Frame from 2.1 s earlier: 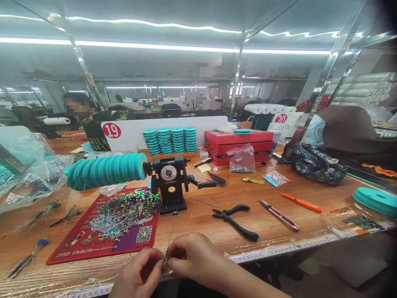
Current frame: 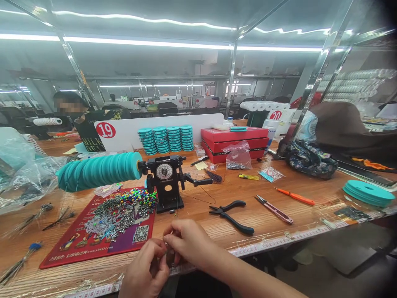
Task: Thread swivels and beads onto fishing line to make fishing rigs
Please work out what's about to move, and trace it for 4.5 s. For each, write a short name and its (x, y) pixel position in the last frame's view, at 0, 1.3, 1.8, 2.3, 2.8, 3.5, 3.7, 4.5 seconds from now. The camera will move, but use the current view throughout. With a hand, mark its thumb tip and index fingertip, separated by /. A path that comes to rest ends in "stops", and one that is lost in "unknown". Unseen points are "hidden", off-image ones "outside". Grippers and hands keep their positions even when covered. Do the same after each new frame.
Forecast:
fishing line rig with beads and swivels: (167, 255) (161, 252) (162, 253) (157, 251) (161, 246) (163, 253) stops
left hand: (162, 256)/(165, 260) (160, 256)/(152, 264) (159, 256)/(152, 263) (163, 250)/(156, 258) (161, 253)/(158, 259) (159, 255)/(151, 265) (160, 252)/(151, 266) (162, 259)/(159, 262)
right hand: (170, 241)/(165, 242) (168, 265)/(170, 268) (163, 266)/(161, 263) (162, 249)/(162, 247) (164, 239)/(166, 243) (170, 264)/(168, 264) (172, 257)/(168, 262) (161, 270)/(160, 266)

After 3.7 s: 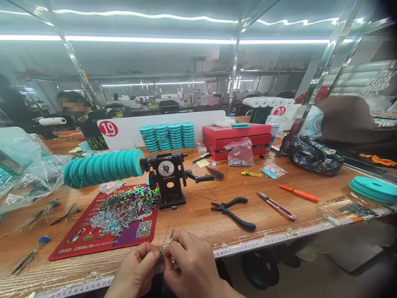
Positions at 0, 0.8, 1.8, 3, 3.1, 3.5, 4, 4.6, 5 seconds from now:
fishing line rig with beads and swivels: (164, 251) (164, 249) (166, 254) (164, 256) (164, 252) (160, 261) (157, 258) (161, 252) (156, 261)
left hand: (162, 246)/(154, 260) (164, 253)/(161, 256) (163, 250)/(158, 267) (158, 256)/(161, 260) (157, 256)/(162, 256) (161, 258)/(155, 269) (159, 262)/(156, 266) (154, 260)/(158, 262) (157, 256)/(150, 268)
right hand: (174, 252)/(170, 256) (164, 263)/(162, 260) (169, 266)/(166, 269) (161, 241)/(158, 249) (161, 238)/(157, 247) (166, 266)/(165, 264) (162, 269)/(159, 272) (161, 238)/(158, 245) (159, 271)/(160, 263)

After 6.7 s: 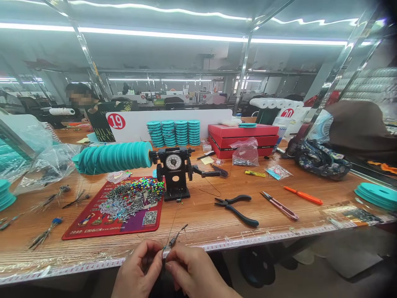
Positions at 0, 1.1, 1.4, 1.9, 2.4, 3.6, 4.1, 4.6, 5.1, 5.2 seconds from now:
left hand: (166, 251)/(164, 256) (161, 247)/(167, 245) (163, 249)/(162, 254) (161, 247)/(155, 254) (162, 246)/(157, 255) (161, 249)/(159, 255) (159, 249)/(157, 254) (158, 250)/(162, 248) (161, 251)/(163, 252) (161, 251)/(161, 253)
right hand: (171, 265)/(166, 272) (167, 228)/(163, 236) (174, 240)/(171, 239) (166, 272)/(163, 262) (163, 265)/(159, 282) (168, 263)/(166, 269) (167, 260)/(167, 267) (162, 231)/(159, 238) (168, 233)/(163, 236) (172, 234)/(168, 231)

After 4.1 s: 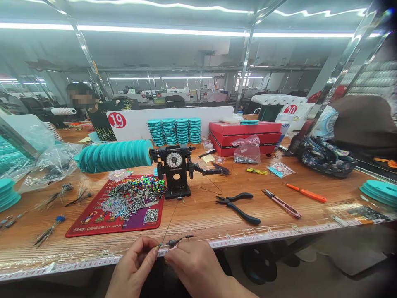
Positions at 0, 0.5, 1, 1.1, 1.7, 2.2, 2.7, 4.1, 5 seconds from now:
fishing line rig with beads and swivels: (167, 244) (165, 243) (166, 243) (167, 245) (166, 246) (162, 240) (163, 247) (161, 247) (161, 240)
left hand: (160, 247)/(159, 251) (159, 247)/(163, 246) (162, 248)/(165, 249) (163, 248)/(162, 250) (165, 247)/(161, 253) (159, 243)/(162, 244) (162, 247)/(160, 251) (163, 246)/(159, 252) (154, 244)/(157, 244)
right hand: (169, 258)/(169, 264) (163, 229)/(160, 236) (170, 231)/(165, 234) (174, 232)/(169, 229) (164, 265)/(163, 274) (162, 228)/(159, 234) (169, 241)/(167, 242) (166, 252)/(161, 257) (156, 226)/(157, 233)

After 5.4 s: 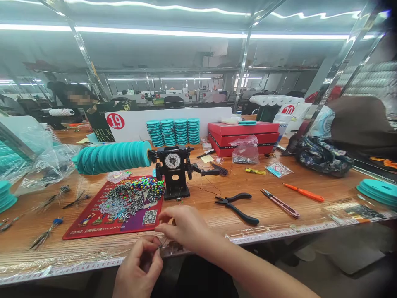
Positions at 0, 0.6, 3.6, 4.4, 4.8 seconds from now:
fishing line rig with beads and swivels: (163, 243) (165, 250) (165, 283) stops
left hand: (158, 248)/(157, 251) (163, 247)/(158, 261) unknown
right hand: (161, 227)/(160, 228) (167, 260)/(167, 261) outside/(170, 297) outside/(173, 289) outside/(169, 297)

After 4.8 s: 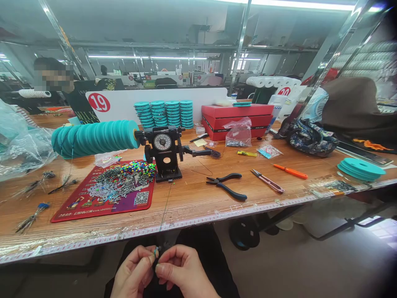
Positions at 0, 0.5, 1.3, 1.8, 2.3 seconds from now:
right hand: (155, 270)/(162, 264) (161, 257)/(165, 255) (160, 259)/(166, 253) (156, 271)/(164, 261) (161, 260)/(167, 255)

